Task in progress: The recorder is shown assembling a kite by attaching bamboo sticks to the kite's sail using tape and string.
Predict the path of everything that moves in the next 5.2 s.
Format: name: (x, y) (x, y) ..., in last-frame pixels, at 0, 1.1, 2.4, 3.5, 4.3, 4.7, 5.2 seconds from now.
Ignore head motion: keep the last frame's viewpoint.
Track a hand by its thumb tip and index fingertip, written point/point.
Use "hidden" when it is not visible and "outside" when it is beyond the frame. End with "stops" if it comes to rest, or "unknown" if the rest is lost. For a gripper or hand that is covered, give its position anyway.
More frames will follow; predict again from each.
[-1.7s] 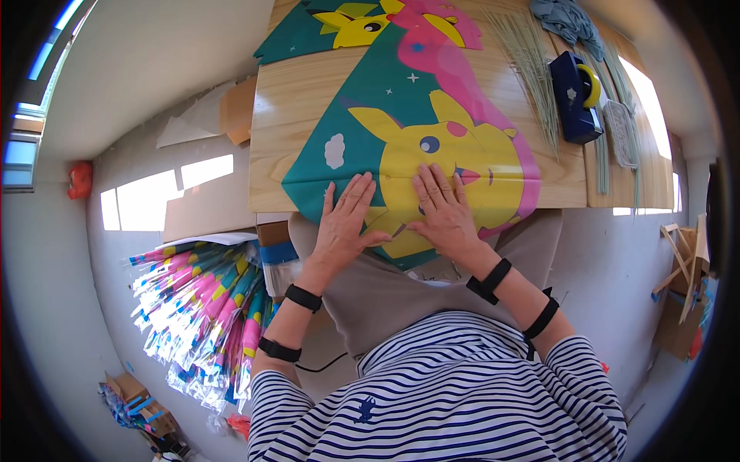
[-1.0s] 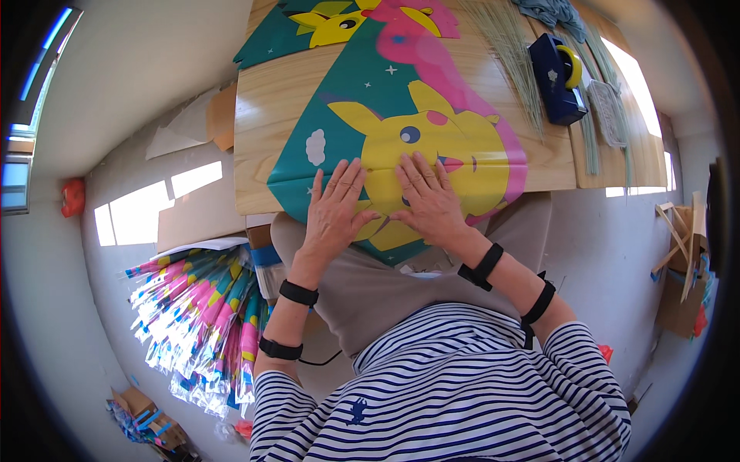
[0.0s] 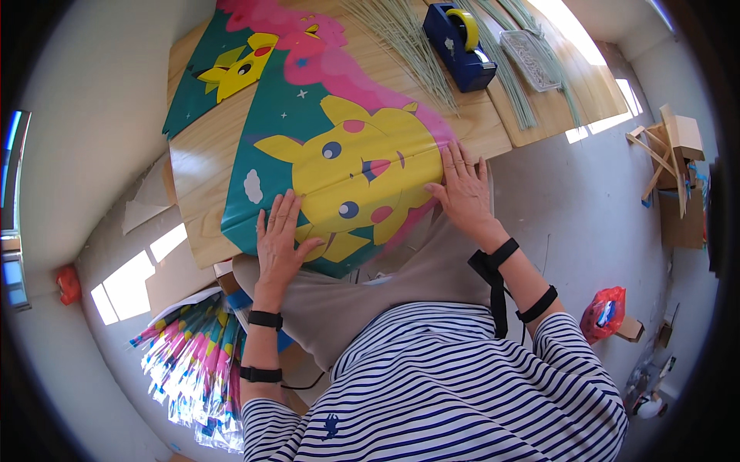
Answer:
thin bamboo stick: hidden hidden hidden (456, 27) (321, 187) (342, 169) (377, 156)
left hand: (318, 241)/(297, 197) (244, 240)/(217, 220) (302, 244)/(281, 207) (290, 230)/(272, 203) (288, 206)/(285, 203) (289, 194)/(285, 179) (317, 130)/(321, 137)
right hand: (430, 184)/(448, 148) (344, 235)/(336, 187) (444, 91)/(445, 94) (514, 106)/(511, 106) (400, 165)/(398, 165) (395, 178)/(391, 171) (445, 175)/(446, 169)

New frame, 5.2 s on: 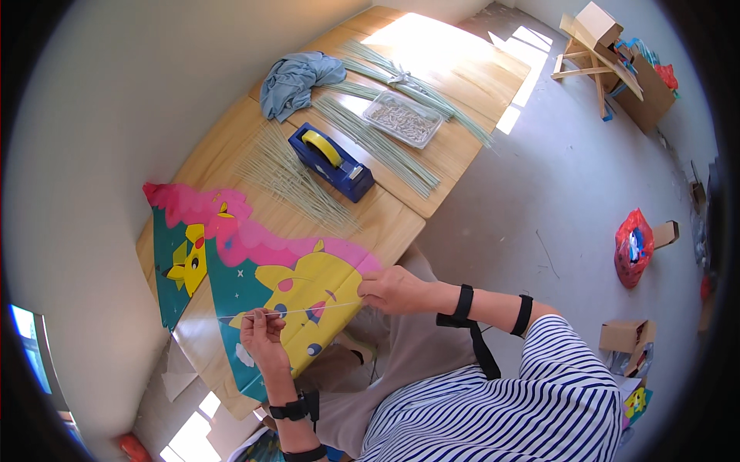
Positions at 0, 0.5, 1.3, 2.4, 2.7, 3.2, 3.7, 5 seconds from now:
thin bamboo stick: (306, 310) (319, 326) (312, 292) (271, 293) (296, 348) (319, 355) (372, 334) (372, 340)
left hand: (256, 311)/(261, 313) (275, 318)/(279, 323) (272, 307)/(276, 302) (277, 351)/(280, 342) (255, 357)/(259, 348) (270, 364)/(274, 361) (291, 354)/(296, 340) (284, 355)/(293, 340)
right hand: (370, 291)/(367, 287) (422, 123)/(417, 123) (402, 132)/(400, 131) (315, 282)/(311, 278) (366, 317)/(363, 316) (392, 326)/(388, 323) (363, 339)/(355, 340) (357, 344)/(352, 345)

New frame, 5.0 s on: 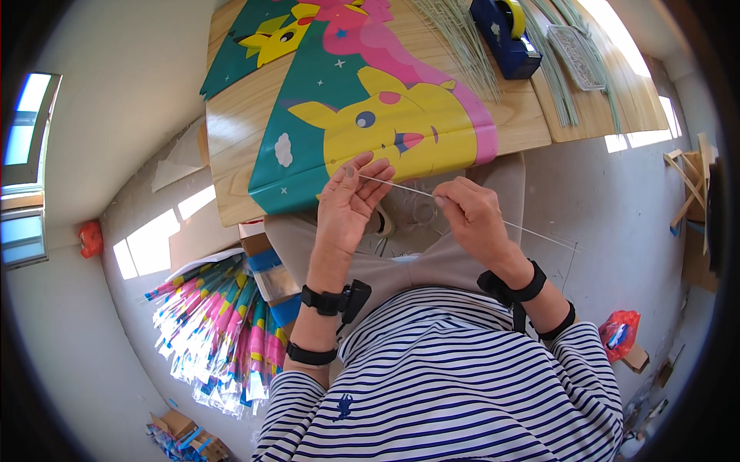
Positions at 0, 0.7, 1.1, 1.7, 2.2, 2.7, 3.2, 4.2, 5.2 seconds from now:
thin bamboo stick: (462, 206) (440, 204) (379, 179) (402, 113) (413, 124) (386, 134) (363, 142) (370, 153) (369, 153)
left hand: (349, 166)/(367, 156) (361, 174)/(371, 171) (312, 172)/(318, 169) (330, 170)/(337, 161) (387, 122)/(403, 114) (418, 109)/(428, 103) (298, 176)/(296, 174) (353, 159)/(350, 157) (361, 155)/(358, 154)
right hand: (445, 200)/(441, 197) (418, 196)/(417, 191) (430, 188)/(428, 184) (387, 140)/(386, 134) (404, 139)/(408, 131) (457, 116)/(463, 113) (558, 79)/(560, 77) (463, 140)/(459, 121) (453, 133)/(459, 121)

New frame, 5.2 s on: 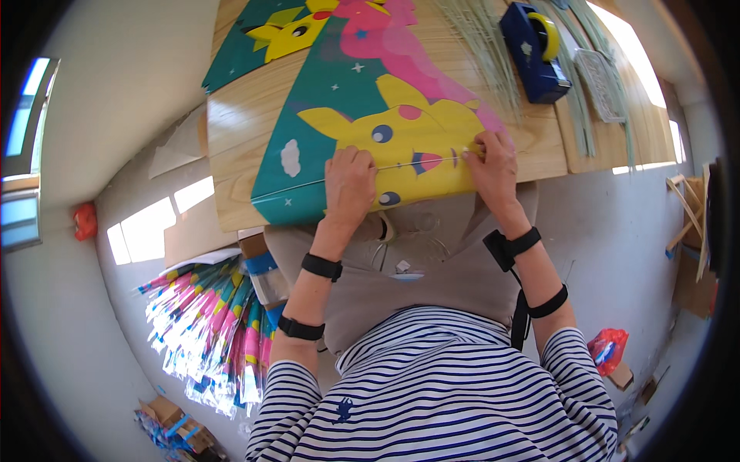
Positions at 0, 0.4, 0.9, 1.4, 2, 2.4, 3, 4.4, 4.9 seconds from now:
left hand: (373, 170)/(370, 168) (380, 171)/(375, 168) (379, 169)/(375, 166) (358, 176)/(356, 169) (356, 174)/(354, 169) (350, 174)/(351, 170) (334, 177)/(335, 174) (325, 179)/(324, 175) (321, 179)/(320, 178)

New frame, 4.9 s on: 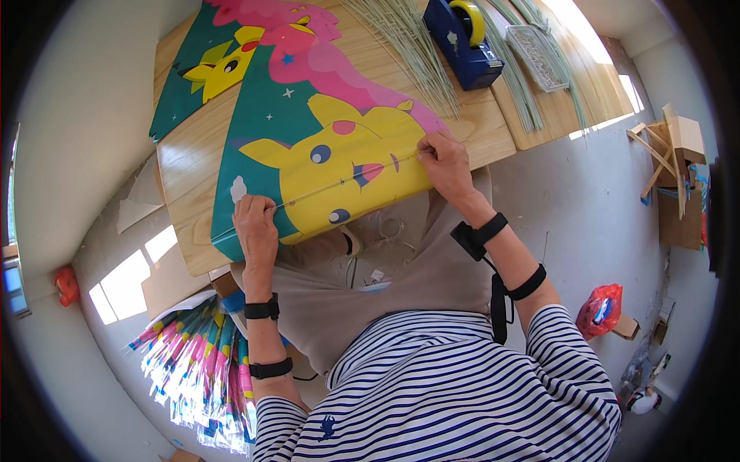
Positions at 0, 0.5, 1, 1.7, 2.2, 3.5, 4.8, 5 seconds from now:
left hand: (273, 208)/(271, 208) (273, 208)/(272, 207) (274, 208)/(272, 208) (292, 202)/(291, 199) (292, 203)/(291, 200) (287, 211)/(286, 210) (309, 230)/(307, 228) (315, 227)/(313, 225)
right hand: (424, 153)/(423, 148) (418, 152)/(423, 148) (414, 154)/(421, 148) (416, 154)/(425, 148) (416, 155)/(426, 148) (440, 129)/(444, 127) (518, 111)/(520, 108) (522, 109)/(520, 107)

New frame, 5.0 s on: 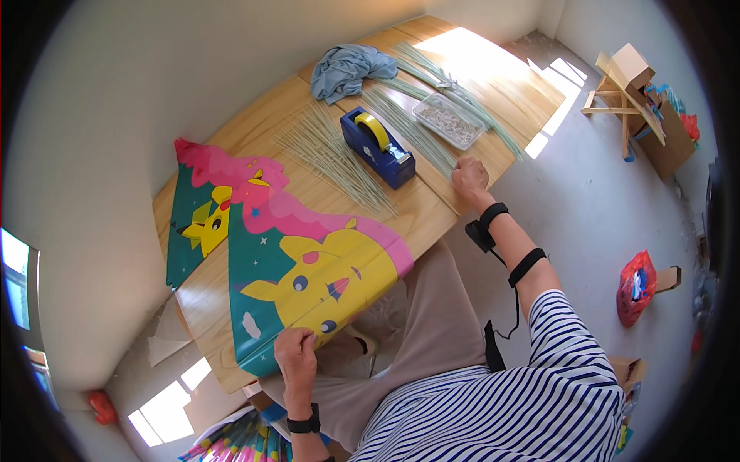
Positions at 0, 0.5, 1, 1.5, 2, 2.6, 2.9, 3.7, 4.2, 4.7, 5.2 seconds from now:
thin bamboo stick: hidden (357, 183) (303, 278) (312, 300) (318, 307) (322, 293) (326, 292) (447, 245) (438, 252) (436, 238) (437, 248)
strip of clear tape: hidden hidden hidden hidden hidden (380, 135) (386, 138) (473, 250) (472, 255) (461, 247) (467, 254)
left hand: (312, 338)/(310, 337) (328, 302)/(326, 289) (289, 278)/(291, 265) (278, 287)/(279, 288) (291, 293)/(292, 296) (304, 284)/(304, 284) (306, 282)/(306, 283) (434, 225)/(433, 226) (422, 219)/(422, 220) (425, 217)/(424, 219) (420, 217)/(418, 217)
right hand: (459, 171)/(458, 170) (436, 233)/(438, 232) (425, 306)/(424, 302) (411, 276)/(412, 274) (390, 165)/(403, 146) (383, 139)/(390, 143) (390, 140)/(396, 142) (524, 317)/(523, 320) (516, 324)/(516, 322) (514, 325)/(514, 320) (514, 323)/(512, 316)

